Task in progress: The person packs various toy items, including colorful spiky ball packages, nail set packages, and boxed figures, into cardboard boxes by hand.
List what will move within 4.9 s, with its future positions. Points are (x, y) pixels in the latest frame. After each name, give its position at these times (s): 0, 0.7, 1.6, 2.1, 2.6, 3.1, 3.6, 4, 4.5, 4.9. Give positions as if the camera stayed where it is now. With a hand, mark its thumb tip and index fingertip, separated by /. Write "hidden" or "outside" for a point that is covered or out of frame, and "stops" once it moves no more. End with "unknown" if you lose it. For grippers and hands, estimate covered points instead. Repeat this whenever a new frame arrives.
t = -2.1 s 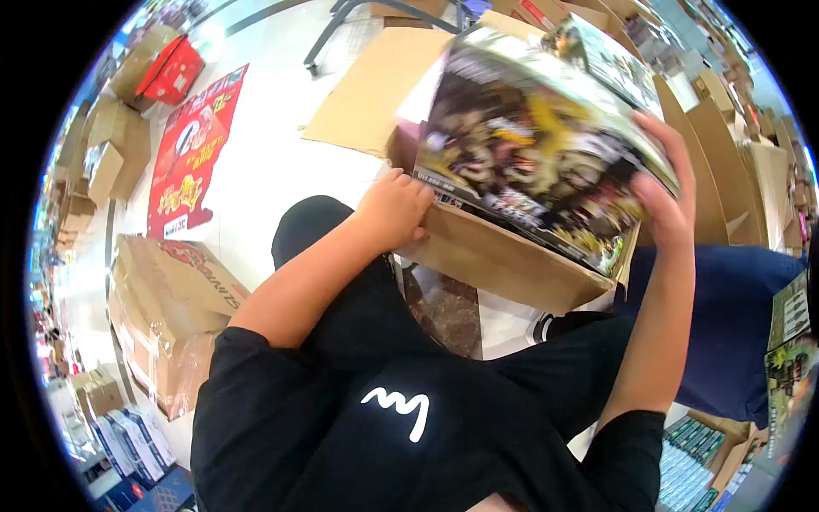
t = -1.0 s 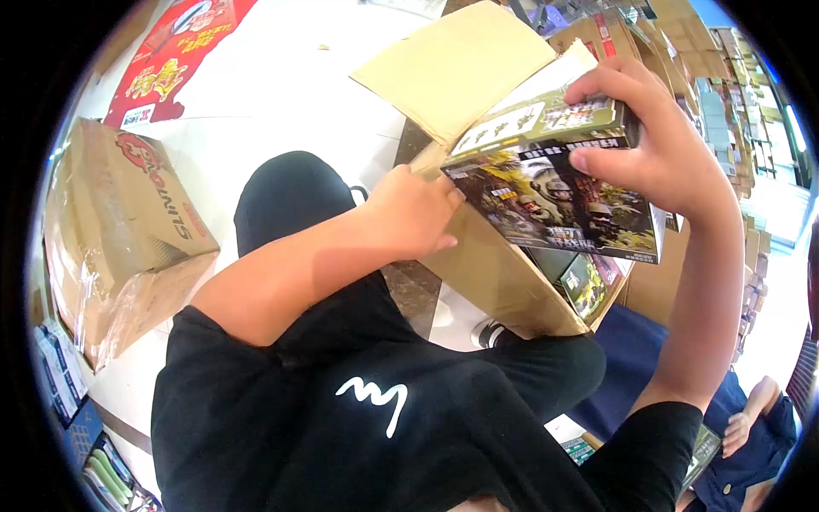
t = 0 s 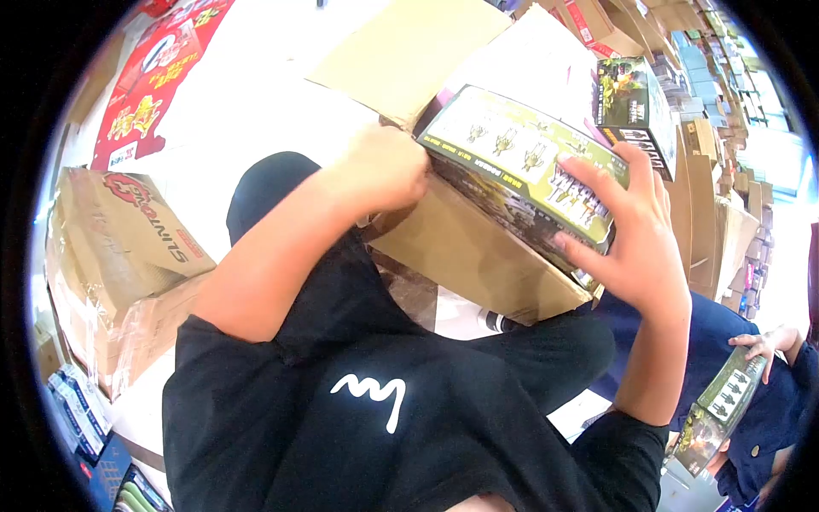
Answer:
green soldier figure toy box: (522, 179) (600, 241) (592, 271) (583, 284) (567, 281) (569, 277) (563, 276) (563, 278) (564, 282) (568, 277)
stack of pink nail set packages: (496, 67) (496, 67) (496, 67) (496, 67) (496, 67) (496, 67) (507, 137) (517, 142) (507, 130) (484, 122)
left hand: (415, 183)/(392, 176) (438, 105)/(468, 57) (448, 102)/(459, 69) (439, 185)/(444, 110) (465, 159)/(532, 136) (464, 158)/(521, 139) (484, 165)/(506, 121) (499, 152)/(536, 121) (498, 154)/(506, 105) (533, 122)/(510, 60)
right hand: (577, 231)/(576, 164) (644, 313)/(671, 262) (635, 313)/(623, 295) (643, 305)/(626, 279) (630, 262)/(612, 247) (629, 261)/(609, 252) (627, 259)/(608, 252) (627, 259)/(609, 246) stops

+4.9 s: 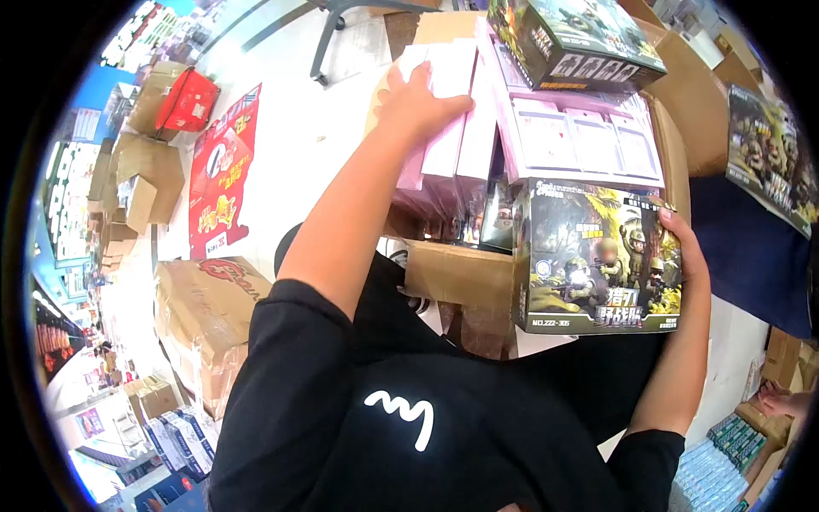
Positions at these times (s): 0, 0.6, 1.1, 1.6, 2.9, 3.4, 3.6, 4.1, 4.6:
green soldier figure toy box: (599, 259) (599, 252) (596, 273) (401, 200) (332, 223) (309, 213) (388, 218) (385, 237) (341, 212)
stack of pink nail set packages: (429, 134) (426, 128) (370, 98) (226, 138) (222, 219) (274, 199) (286, 202) (281, 207) (271, 215)
left hand: (469, 108)/(422, 67) (468, 95)/(403, 54) outside unknown
right hand: (663, 209)/(642, 200) (666, 211)/(641, 212) (678, 246)/(647, 213) (492, 262)/(480, 174) (279, 201)/(286, 163) (264, 168)/(274, 118) (413, 167)/(411, 113) (432, 270)/(400, 230) (351, 217)/(325, 179)

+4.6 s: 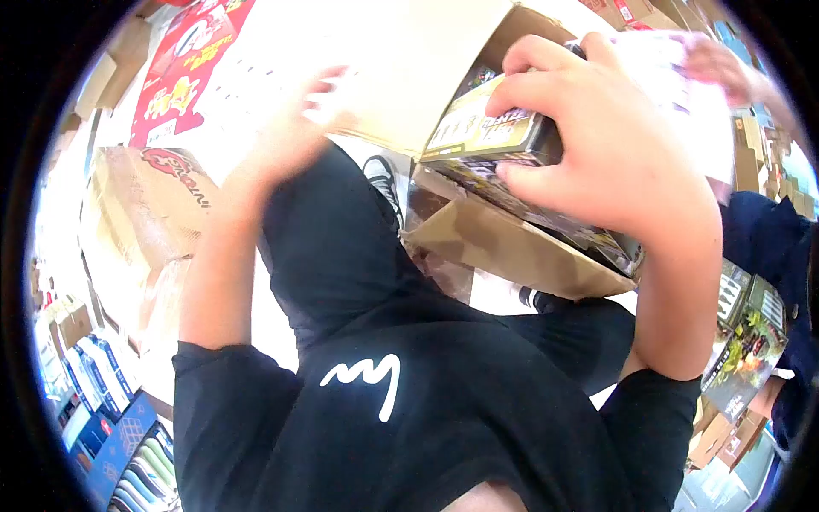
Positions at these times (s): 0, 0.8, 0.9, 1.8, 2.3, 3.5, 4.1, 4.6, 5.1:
green soldier figure toy box: (505, 147) (500, 143) (495, 144) (490, 175) (498, 176) (510, 178) stops
left hand: (342, 117)/(342, 74) (456, 180)/(459, 95) (462, 142)/(469, 75) (479, 171)/(480, 121) (490, 164)/(482, 123) (508, 118)/(490, 70) (499, 127)/(494, 88) (483, 114)/(476, 74) (473, 95)/(463, 52)
right hand: (528, 164)/(511, 101) (510, 201)/(502, 99) (486, 184)/(490, 99) (496, 158)/(517, 154) (510, 160)/(523, 147) (634, 246)/(632, 232) (591, 234)/(587, 219) (541, 243)/(535, 227) (628, 371)/(626, 369)

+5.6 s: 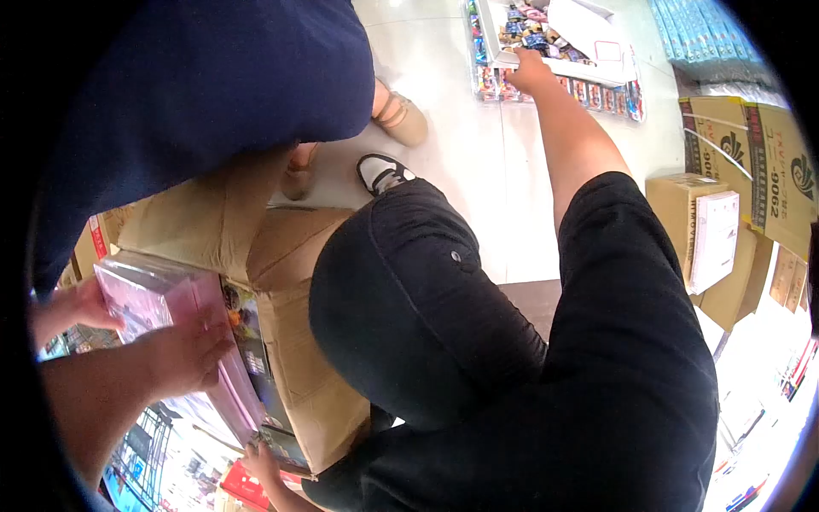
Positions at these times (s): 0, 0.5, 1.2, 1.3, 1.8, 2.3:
white cardboard tray of small toys: (557, 35) (504, 160) (541, 225) (541, 225) (541, 225) hidden
handful of small wrapped toys: (531, 28) (480, 191) (519, 218) (519, 218) (510, 206) (563, 263)
right hand: (506, 72)/(518, 53) (504, 246)/(504, 243) (507, 247)/(522, 199) (502, 250)/(501, 202) (506, 230)/(507, 214) (566, 254)/(571, 222)

